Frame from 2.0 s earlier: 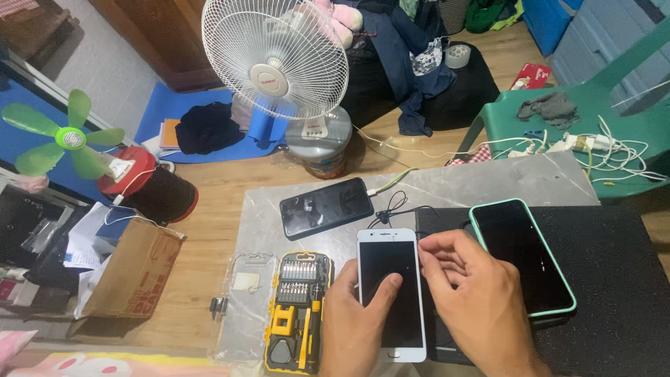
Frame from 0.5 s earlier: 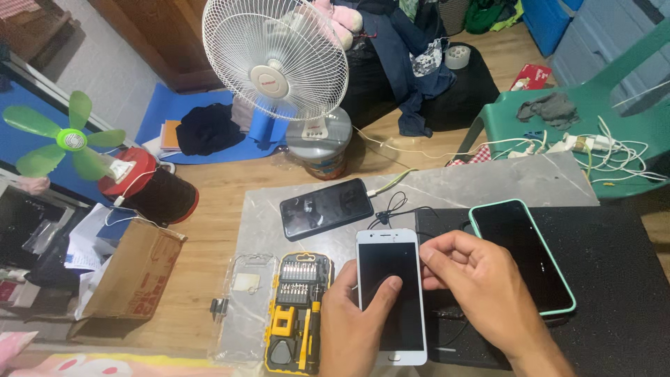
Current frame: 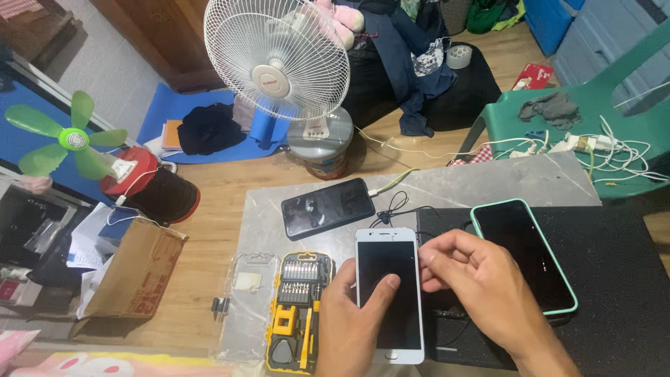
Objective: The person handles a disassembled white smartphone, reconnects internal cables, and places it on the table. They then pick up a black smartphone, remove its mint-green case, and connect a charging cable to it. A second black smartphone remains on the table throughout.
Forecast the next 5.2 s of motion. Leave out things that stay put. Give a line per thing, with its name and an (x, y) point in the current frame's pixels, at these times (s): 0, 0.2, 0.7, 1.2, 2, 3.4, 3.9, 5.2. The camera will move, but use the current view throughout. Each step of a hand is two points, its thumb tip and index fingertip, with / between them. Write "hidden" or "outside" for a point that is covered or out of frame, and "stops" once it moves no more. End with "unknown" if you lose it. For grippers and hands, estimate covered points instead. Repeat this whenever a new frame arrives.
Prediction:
white smartphone: (389, 295) (386, 295) (387, 296) (378, 291) (382, 291) (380, 284) (377, 281) (372, 280)
left hand: (394, 278)/(384, 264) (393, 277)/(384, 264) (394, 277)/(386, 266) (382, 273)/(377, 263) (388, 273)/(383, 264) (357, 281)/(350, 249) (357, 276)/(347, 246) (364, 279)/(343, 248)
right hand: (427, 252)/(417, 258) (424, 258)/(416, 256) (422, 255)/(416, 259) (455, 262)/(449, 253) (443, 264)/(443, 258) (401, 266)/(407, 244) (399, 270)/(406, 237) (419, 263)/(423, 251)

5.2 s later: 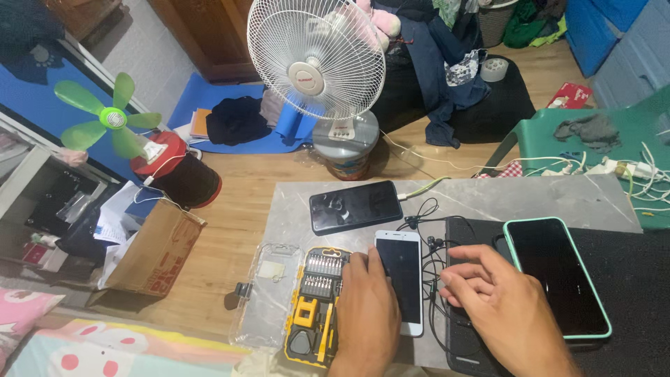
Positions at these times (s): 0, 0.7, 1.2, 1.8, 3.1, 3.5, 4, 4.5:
white smartphone: (399, 283) (400, 282) (413, 279) (410, 235) stops
black smartphone: (557, 278) (557, 278) (557, 278) (557, 278) (550, 252) (515, 249) (440, 267) (431, 261)
mint-green phone case: (557, 278) (557, 278) (557, 278) (557, 278) (548, 254) (513, 251) (440, 267) (431, 261)
left hand: (388, 282)/(369, 249) (400, 289)/(376, 242) (406, 292)/(386, 241) (431, 312)/(431, 282) (446, 299)/(440, 265) (459, 259)/(470, 242) (408, 244)/(429, 239) (401, 253)/(412, 237)
right hand: (448, 271)/(452, 259) (430, 347)/(440, 304) (442, 328)/(438, 288) (441, 319)/(451, 278) (524, 278)/(589, 220) (493, 275)/(558, 211) (458, 281)/(488, 230) (459, 276)/(456, 239)

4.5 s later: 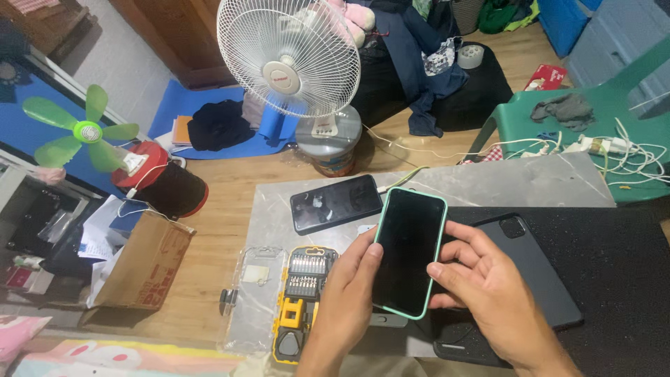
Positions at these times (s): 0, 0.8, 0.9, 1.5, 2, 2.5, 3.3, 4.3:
black smartphone: (408, 252) (389, 267) (390, 274) (394, 277) (394, 275) (399, 278) (406, 289) (420, 309)
mint-green phone case: (408, 252) (392, 267) (392, 274) (396, 278) (396, 276) (403, 279) (409, 277) (424, 303)
left hand: (377, 248)/(389, 230) (409, 314)/(358, 225) (408, 324)/(359, 225) (408, 324)/(366, 227) (404, 317)/(365, 217) (406, 323)/(379, 231) (411, 345)/(404, 235) (405, 363)/(407, 269)
right hand: (436, 266)/(433, 229) (441, 252)/(419, 251) (438, 258)/(417, 257) (433, 270)/(409, 266) (433, 272)/(413, 260) (437, 264)/(414, 270) (432, 263)/(409, 247) (455, 272)/(428, 267)

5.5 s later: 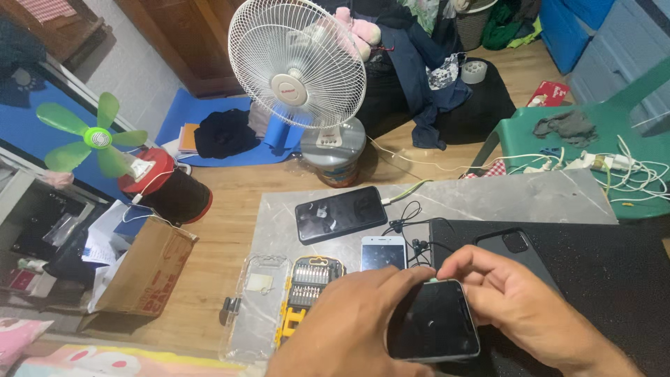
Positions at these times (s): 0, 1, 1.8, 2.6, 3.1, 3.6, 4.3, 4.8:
black smartphone: (431, 320) (385, 259) (393, 262) (383, 263) (370, 264) (375, 270) (386, 285) (385, 285)
mint-green phone case: (433, 283) (532, 306) (530, 292) (545, 283) stops
left hand: outside/(427, 274) (424, 285)/(361, 233) (430, 289)/(370, 240) (410, 293)/(362, 242) (396, 293)/(349, 238) (394, 302)/(351, 238) (378, 326)/(372, 251) (377, 326)/(370, 249)
right hand: (453, 285)/(444, 278) (537, 263)/(533, 249) (494, 244)/(501, 224) (424, 272)/(419, 270) (420, 344)/(406, 297) (475, 261)/(455, 257) (450, 262)/(444, 249) (455, 279)/(449, 272)

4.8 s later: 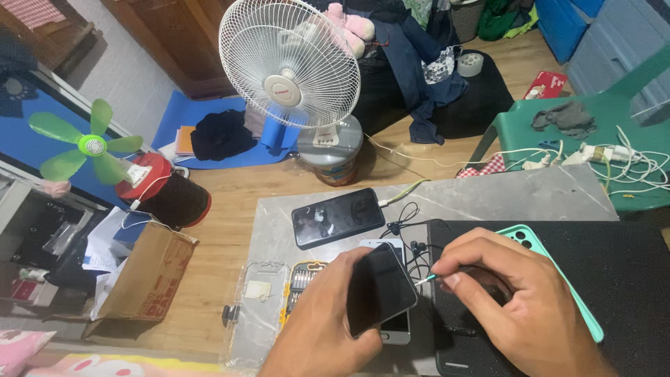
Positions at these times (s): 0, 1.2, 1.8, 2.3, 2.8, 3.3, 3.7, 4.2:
black smartphone: (380, 289) (393, 293) (396, 293) (380, 281) (346, 273) (340, 277) (362, 277) (370, 280)
left hand: (373, 331)/(364, 252) (404, 337)/(378, 255) (408, 333)/(371, 253) (400, 314)/(359, 240) (373, 301)/(318, 232) (366, 307)/(313, 239) (388, 303)/(344, 244) (391, 304)/(340, 245)
right hand: (451, 281)/(444, 273) (446, 267)/(442, 248) (448, 267)/(442, 249) (464, 255)/(466, 209) (470, 255)/(469, 243) (463, 223)/(426, 211) (407, 183)/(408, 217) (420, 252)/(406, 232)

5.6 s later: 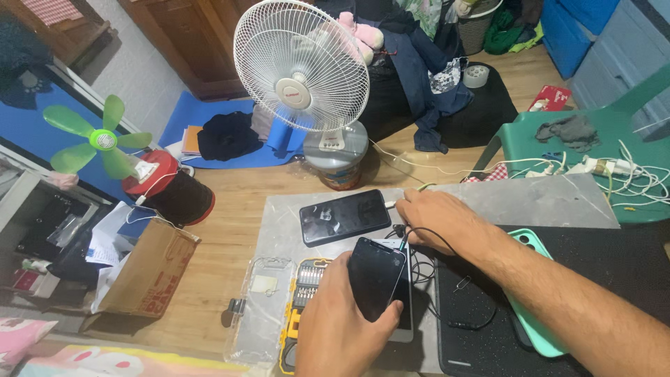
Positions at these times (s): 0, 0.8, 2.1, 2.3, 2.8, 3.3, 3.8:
black smartphone: (376, 278) (394, 286) (402, 291) (388, 286) (356, 254) (370, 245) (370, 237)
black wired earphones: (419, 247) (414, 234) (454, 196) (485, 181) (525, 190) (517, 239) (502, 214)
left hand: (396, 305)/(350, 248) (412, 319)/(369, 260) (417, 329)/(375, 261) (411, 326)/(367, 249) (386, 286)/(340, 224) (403, 275)/(350, 217) (404, 266)/(355, 214)
right hand: (410, 239)/(410, 215) (405, 213)/(408, 209) (472, 146)/(466, 151) (508, 131)/(501, 133) (559, 135)/(559, 129) (543, 230)/(548, 218) (539, 188)/(540, 186)

